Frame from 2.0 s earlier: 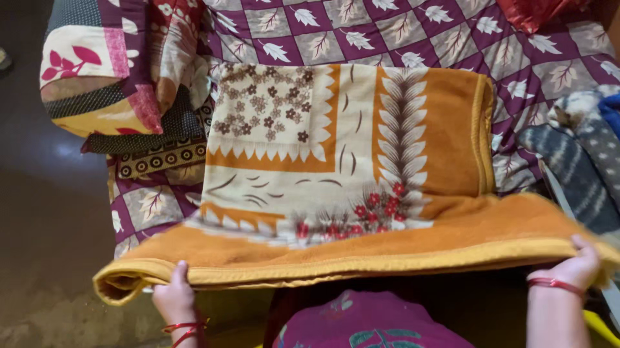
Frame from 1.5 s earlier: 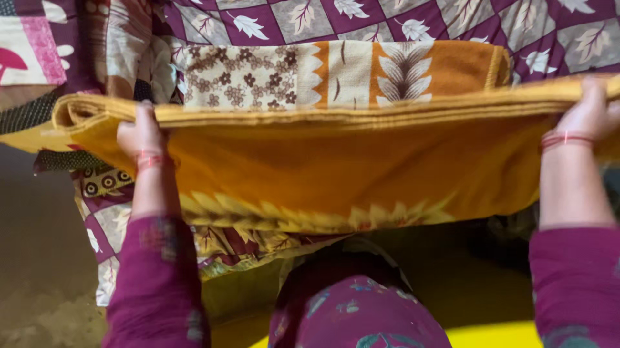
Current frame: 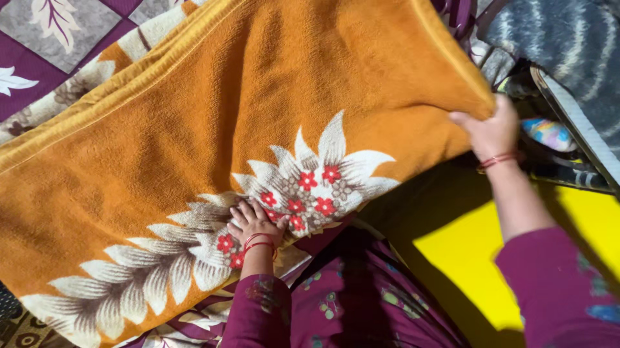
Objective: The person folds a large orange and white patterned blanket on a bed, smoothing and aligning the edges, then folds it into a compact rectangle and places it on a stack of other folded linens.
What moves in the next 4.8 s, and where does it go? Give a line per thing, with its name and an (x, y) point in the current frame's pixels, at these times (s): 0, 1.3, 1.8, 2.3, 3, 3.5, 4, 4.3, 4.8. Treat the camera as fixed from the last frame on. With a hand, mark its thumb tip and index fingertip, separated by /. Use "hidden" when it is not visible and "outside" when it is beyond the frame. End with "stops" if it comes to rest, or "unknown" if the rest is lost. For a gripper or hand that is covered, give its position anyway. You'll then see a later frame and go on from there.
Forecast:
orange and white floral blanket: (242, 155) (233, 152) (211, 150) (203, 147) (204, 153) (199, 169) (194, 167) (189, 162) (195, 159)
left hand: (288, 217)/(250, 198) (246, 221)/(221, 190) (87, 106)/(55, 82) (47, 79)/(4, 60) (148, 187)/(149, 147) outside (185, 220)/(179, 185) (48, 231)/(1, 224) (195, 278)/(181, 249)
right hand: (452, 116)/(470, 103) (259, 168)/(265, 177) (260, 165)/(269, 176) (259, 165)/(268, 175) (261, 165)/(270, 175) (264, 173)/(273, 182) (258, 165)/(269, 174) (258, 157)/(269, 166) (213, 258)/(201, 231)

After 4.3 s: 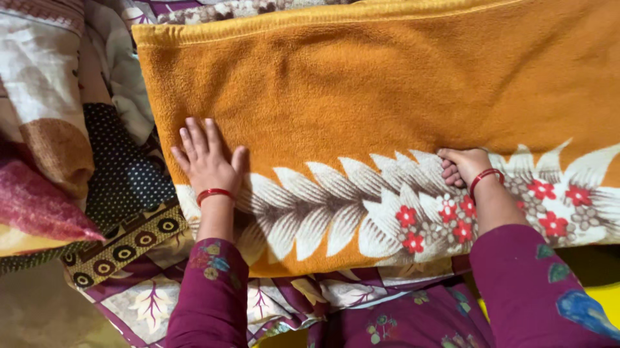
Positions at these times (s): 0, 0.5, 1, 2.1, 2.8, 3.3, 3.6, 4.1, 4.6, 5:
orange and white floral blanket: (397, 130) (425, 134) (446, 147) (467, 134) (502, 92) (517, 68) (527, 64) (556, 70) (504, 87) (497, 81)
left hand: (244, 142)/(208, 115) (353, 249)/(345, 213) (332, 245)/(296, 227) (477, 154)/(454, 117) (472, 26)/outside (454, 39)/outside (453, 40)/outside (458, 39)/outside (458, 35)/outside (469, 25)/outside
right hand: (443, 151)/(448, 165) (382, 240)/(385, 208) (451, 237)/(485, 212) outside outside outside outside (579, 58)/outside (578, 80)/outside (578, 73)/outside

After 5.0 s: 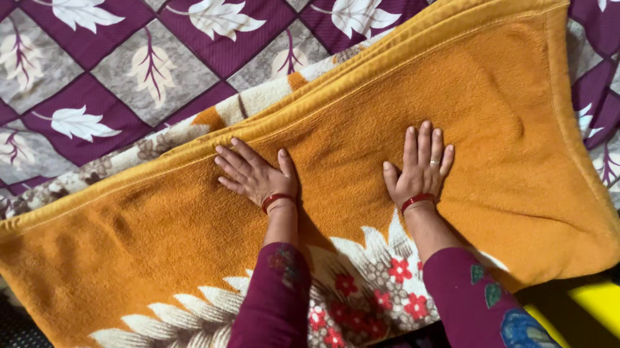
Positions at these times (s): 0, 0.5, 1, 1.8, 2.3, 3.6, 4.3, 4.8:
orange and white floral blanket: (315, 193) (309, 210) (323, 197) (357, 187) (356, 205) (318, 236) (314, 235) (308, 241)
left hand: (282, 151)/(236, 139) (297, 137)/(283, 109) (344, 148)/(317, 105) (341, 148)/(309, 106) (357, 141)/(326, 98) (315, 339)/(297, 308) (238, 342)/(203, 334) (281, 329)/(273, 297)
right hand: (384, 163)/(411, 128) (379, 166)/(404, 132) (381, 163)/(406, 126) (461, 137)/(502, 89) (569, 219)/outside (471, 278)/(499, 245) (375, 296)/(390, 260) (314, 299)/(334, 273)

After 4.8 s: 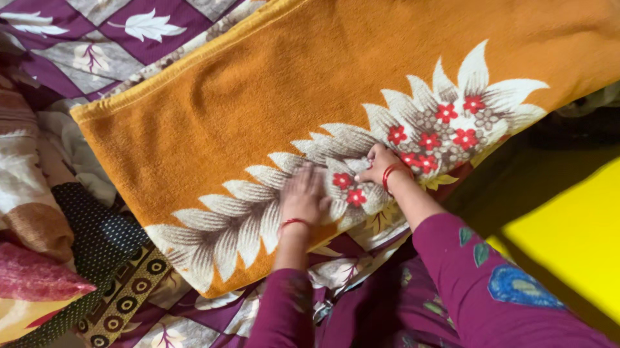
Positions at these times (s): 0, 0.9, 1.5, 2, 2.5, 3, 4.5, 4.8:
orange and white floral blanket: (349, 116) (339, 115) (322, 118) (328, 118) (328, 112) (354, 100) (385, 66) (381, 65)
left hand: (332, 197)/(321, 172) (196, 165)/(154, 151) (224, 119)/(196, 84) (270, 206)/(263, 172) (298, 179)/(261, 162) (234, 256)/(197, 262) (446, 139)/(407, 99) (443, 140)/(403, 102)
right hand: (358, 183)/(373, 161) (354, 186)/(375, 157) (350, 183)/(367, 161) (352, 179)/(369, 157) (354, 173)/(373, 149) (474, 150)/(504, 117) (560, 55)/(602, 14) outside

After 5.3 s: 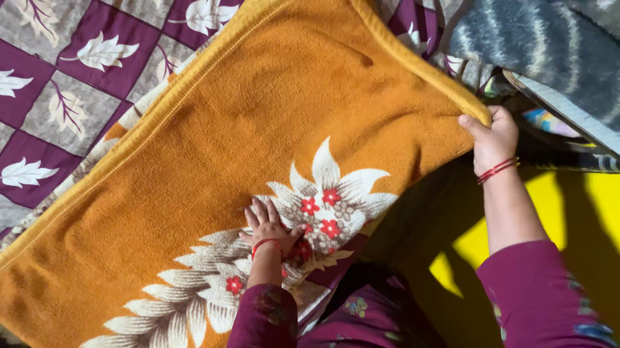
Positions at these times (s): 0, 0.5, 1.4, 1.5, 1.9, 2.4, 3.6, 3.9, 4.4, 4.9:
orange and white floral blanket: (232, 174) (233, 176) (227, 208) (229, 210) (230, 208) (211, 224) (191, 277) (162, 285) (193, 247) (208, 243)
left hand: (305, 225)/(266, 195) (299, 233)/(264, 192) (230, 312)/(197, 301) (189, 344)/outside (259, 298)/(238, 277) outside outside (241, 293)/(199, 281) (271, 307)/(231, 277) (269, 301)/(234, 275)
right hand: (469, 112)/(483, 107) (312, 225)/(308, 197) (307, 246)/(311, 214) (313, 241)/(319, 210) (241, 286)/(215, 273) (269, 291)/(267, 254) outside/(253, 339) (247, 337)/(227, 305) (320, 224)/(328, 189) (422, 141)/(434, 124)

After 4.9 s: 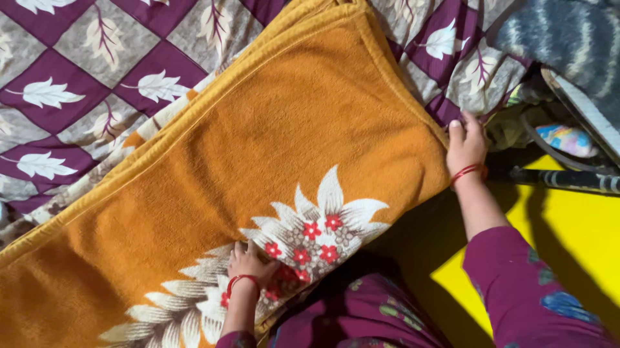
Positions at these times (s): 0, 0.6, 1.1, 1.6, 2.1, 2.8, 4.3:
orange and white floral blanket: (232, 198) (231, 197) (230, 203) (226, 200) (232, 203) (245, 222) (258, 189)
left hand: (281, 261)/(250, 234) (275, 255)/(251, 245) (281, 165)/(221, 141) (282, 170)/(221, 149) (275, 167)/(218, 146) (191, 202)/(157, 173) (293, 168)/(245, 150)
right hand: (447, 126)/(461, 112) (450, 154)/(456, 148) (325, 191)/(304, 160) (319, 69)/(319, 14) (306, 64)/(284, 13) (375, 99)/(367, 82) (415, 85)/(426, 80)

